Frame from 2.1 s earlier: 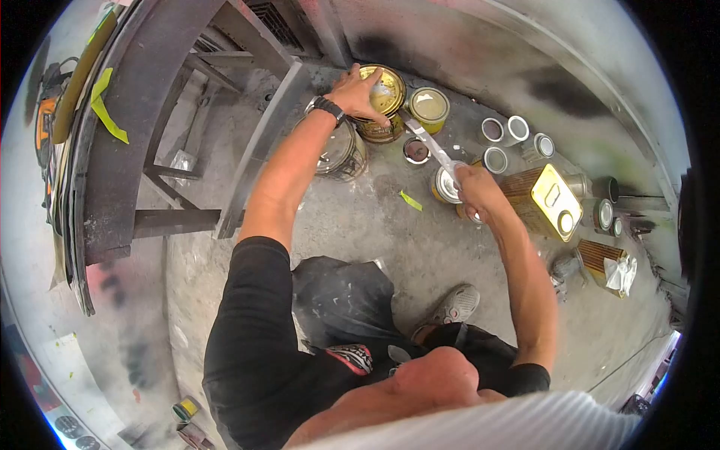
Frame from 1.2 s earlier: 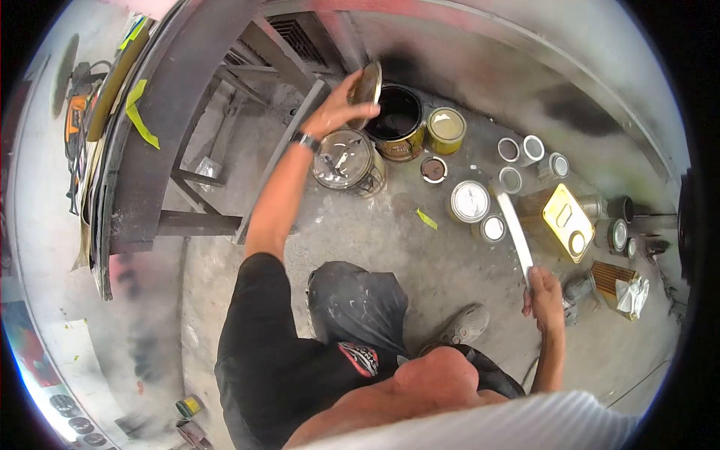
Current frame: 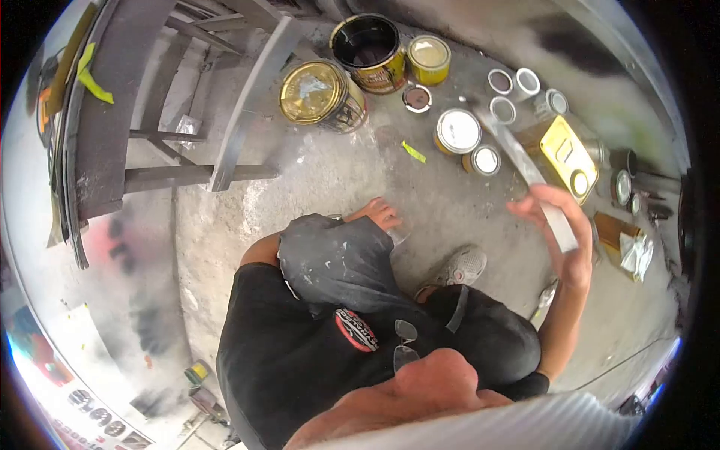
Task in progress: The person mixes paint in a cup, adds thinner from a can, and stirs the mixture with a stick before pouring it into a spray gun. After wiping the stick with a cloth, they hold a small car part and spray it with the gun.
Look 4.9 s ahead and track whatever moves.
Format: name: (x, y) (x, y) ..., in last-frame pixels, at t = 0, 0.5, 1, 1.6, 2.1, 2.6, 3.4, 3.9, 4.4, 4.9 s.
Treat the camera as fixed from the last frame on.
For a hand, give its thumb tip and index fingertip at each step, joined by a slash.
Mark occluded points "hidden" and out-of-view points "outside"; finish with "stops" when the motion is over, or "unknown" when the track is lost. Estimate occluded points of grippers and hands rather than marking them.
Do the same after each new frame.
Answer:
flat metal stirring stick: (524, 169) (514, 39) (371, 8) (390, 22) outside outside (407, 78) (472, 143) (461, 191) (462, 190)
clear plastic mixing cup: (393, 229) (300, 58) (285, 26) (295, 26) (317, 34) (320, 22) (380, 61) (415, 120) (449, 175) (449, 178)
left hand: (384, 236)/(399, 221) (346, 68)/(318, 34) (323, 43)/(296, 10) (319, 45)/(305, 13) (326, 55)/(321, 19) (329, 45)/(320, 10) (386, 74)/(382, 32) (415, 141)/(423, 94) (439, 195)/(441, 155) (342, 117)/(307, 72)
right hand: (560, 241)/(538, 187) (547, 45)/(527, 27) outside (395, 3)/(394, 16) outside outside (425, 102)/(407, 74) (500, 164)/(486, 141) (458, 199)/(455, 189) (463, 195)/(460, 186)

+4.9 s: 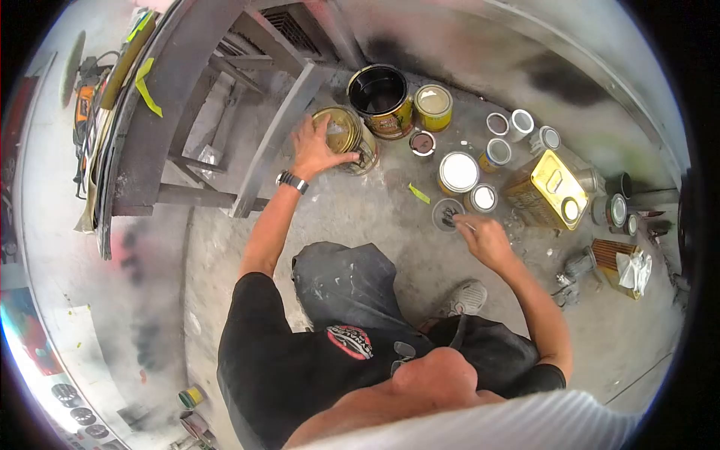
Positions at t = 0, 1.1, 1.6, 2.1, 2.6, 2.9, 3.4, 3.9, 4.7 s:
gold paint can lid: (334, 132) (386, 87) (379, 89) stops
flat metal stirring stick: (460, 223) (460, 222) (454, 217) (455, 227) (463, 203) (463, 191) (461, 189) (459, 184) (484, 190)
small blue and yellow can: (480, 199) (480, 199) (480, 199) (480, 199) (480, 199) (480, 199) (480, 199) (492, 214) (500, 224)
small round metal can lid: (484, 198) (484, 198) (484, 198) (484, 198) (484, 198) (484, 198) (484, 198) (494, 212) (502, 223)
left hand: (356, 158)/(327, 116) (403, 108)/(372, 68) (408, 42)/(382, 19) (430, 86)/(415, 54) (447, 193)/(452, 172) (461, 188)/(461, 168) (462, 174)/(460, 168) (464, 173)/(454, 144) (453, 181)/(458, 148)
right hand: (460, 227)/(458, 220) (458, 232)/(456, 224) (456, 232)/(450, 219) (450, 244)/(450, 234) (459, 204)/(461, 201) (463, 192)/(466, 183) (483, 218)/(507, 186) (484, 227)/(504, 201) (563, 293)/(567, 303)

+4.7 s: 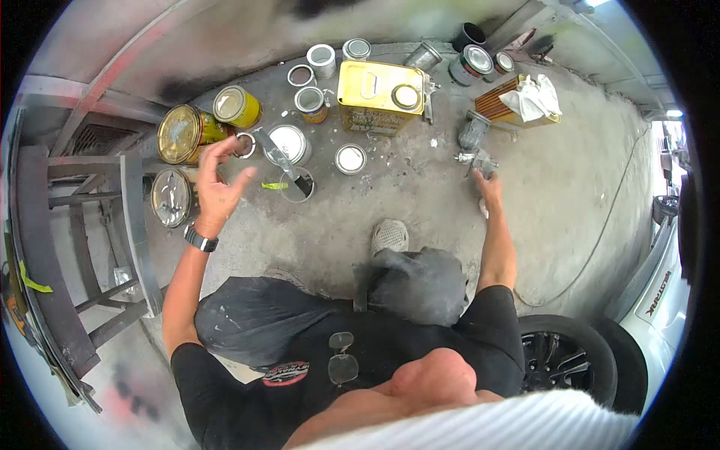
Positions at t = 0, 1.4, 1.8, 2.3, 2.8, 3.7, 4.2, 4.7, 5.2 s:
metal spray gun: (477, 154) (346, 227) (345, 226) (382, 205) (409, 188) stops
white spray gun cup lid: (478, 117) (318, 207) (317, 204) (350, 101) (368, 85) (368, 85) (368, 85) (357, 80) (351, 85)
large yellow rectangular can: (379, 98) (379, 98) (379, 98) (379, 98) (379, 98) (379, 98) (379, 98) (374, 84) (369, 95)
gold rectangular thinner can: (510, 106) (510, 106) (510, 106) (510, 106) (510, 106) (510, 106) (510, 106) (508, 124) (468, 143)
white cloth rag: (531, 99) (531, 99) (531, 99) (531, 99) (531, 99) (531, 99) (531, 99) (511, 92) (469, 97)
left hand: (254, 169)/(236, 141) (323, 233)/(319, 184) (326, 226)/(315, 180) (361, 124)/(345, 80) (376, 148)/(374, 113) (391, 101)/(382, 62) (373, 116)/(386, 61) (371, 107)/(356, 55) (356, 113)/(359, 59)
right hand: (477, 167)/(490, 172) (356, 249)/(353, 229) (356, 251)/(353, 232) (385, 227)/(386, 213) (410, 205)/(409, 214) (416, 118)/(424, 107) (534, 123)/(539, 74) (520, 119)/(532, 89) (472, 121)/(500, 104)

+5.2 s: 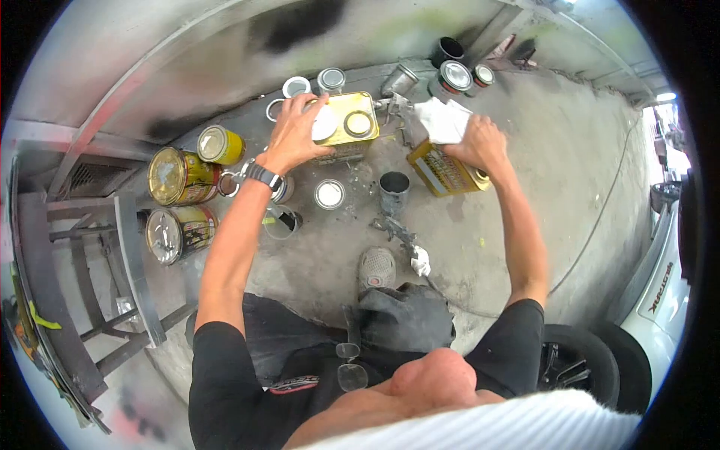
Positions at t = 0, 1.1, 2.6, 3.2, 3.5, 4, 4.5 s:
small blue and yellow can: (330, 195) (330, 195) (337, 196) (321, 209) (304, 207) stops
small round metal can lid: (328, 193) (328, 193) (334, 191) (244, 299) (235, 292) (234, 285) (234, 285)
white cloth rag: (443, 120) (384, 81) (391, 139) stops
left hand: (328, 151)/(327, 95) (325, 195)/(320, 181) (332, 196)/(331, 174) (239, 311)/(240, 286) (225, 305)/(225, 279) (217, 302)/(216, 277) (217, 303)/(213, 280)
right hand: (448, 146)/(477, 123) (393, 85)/(409, 56) (328, 210)/(336, 180) (328, 225)/(318, 187) (315, 224)/(291, 189) (309, 222)/(282, 197) (306, 222)/(277, 201)

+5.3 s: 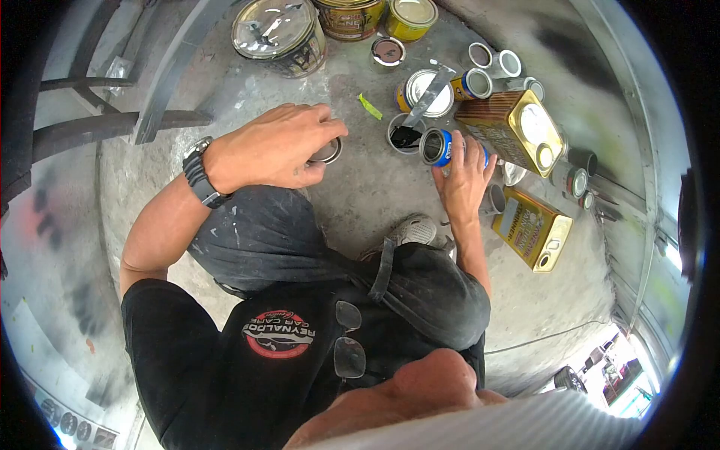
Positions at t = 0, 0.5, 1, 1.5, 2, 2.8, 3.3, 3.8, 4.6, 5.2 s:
flat metal stirring stick: (426, 100) (426, 100) (426, 100) (426, 100) (426, 100) (426, 100) (441, 102) (432, 104) stops
small blue and yellow can: (449, 150) (447, 166) (449, 170) (480, 159) stops
small round metal can lid: (326, 150) (404, 158) (439, 160) (485, 159) stops
metal spray gun: (493, 202) (493, 202) (493, 202) (493, 202) (466, 214) (452, 191) (449, 182) (451, 176) (449, 171) (448, 170)
left hand: (314, 162)/(337, 133) (416, 184)/(448, 157) (455, 201)/(480, 178) (486, 214)/(508, 196) (415, 208)/(440, 179) (434, 96)/(430, 59) (450, 103)/(446, 94) (439, 104)/(437, 96) (434, 107)/(433, 99) (431, 104)/(431, 96)
right hand: (439, 167)/(457, 133) (438, 182)/(472, 156) (445, 191)/(481, 168) (455, 176)/(490, 176) (446, 232)/(445, 230) (446, 222)/(456, 202) (446, 218)/(457, 195) (450, 211)/(459, 192) (458, 220)/(463, 187) (459, 220)/(465, 185)

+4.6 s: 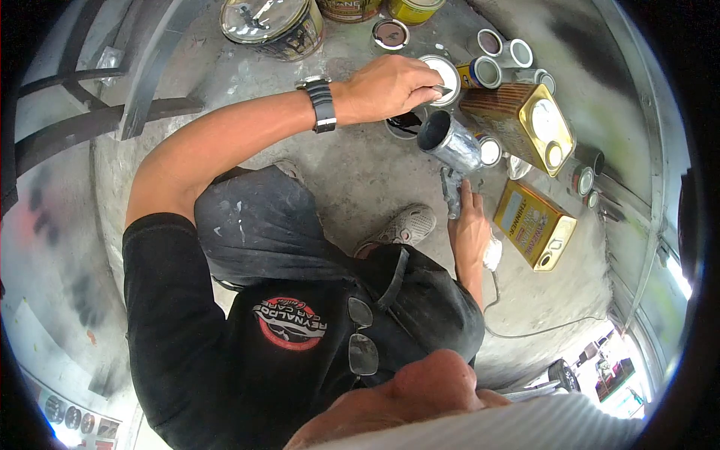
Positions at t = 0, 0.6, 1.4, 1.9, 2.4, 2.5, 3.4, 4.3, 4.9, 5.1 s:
flat metal stirring stick: (436, 91) (433, 90) (433, 90) (418, 98) (416, 97) (421, 101) (421, 104) (420, 100) (423, 116) (426, 119)
metal spray gun: (452, 163) (451, 162) (451, 159) (457, 207) (504, 282) (515, 299) (532, 303) (514, 285) (424, 196) (422, 196)
left hand: (438, 97)/(437, 88) (435, 94)/(436, 85) (434, 93)/(433, 84) (432, 93)/(429, 83) (434, 90)/(431, 80) (439, 89)/(434, 81) (438, 94)/(434, 85) (437, 96)/(431, 85) (435, 121)/(438, 115) (437, 127)/(440, 120)
right hand: (459, 214)/(466, 181) (460, 215)/(468, 179) (460, 208)/(465, 178) (438, 223)/(452, 207) (482, 283)/(497, 279) (493, 306)/(511, 302) (511, 315)/(522, 314) (487, 301)/(498, 293) (426, 222)/(430, 220) (429, 221)/(445, 213)

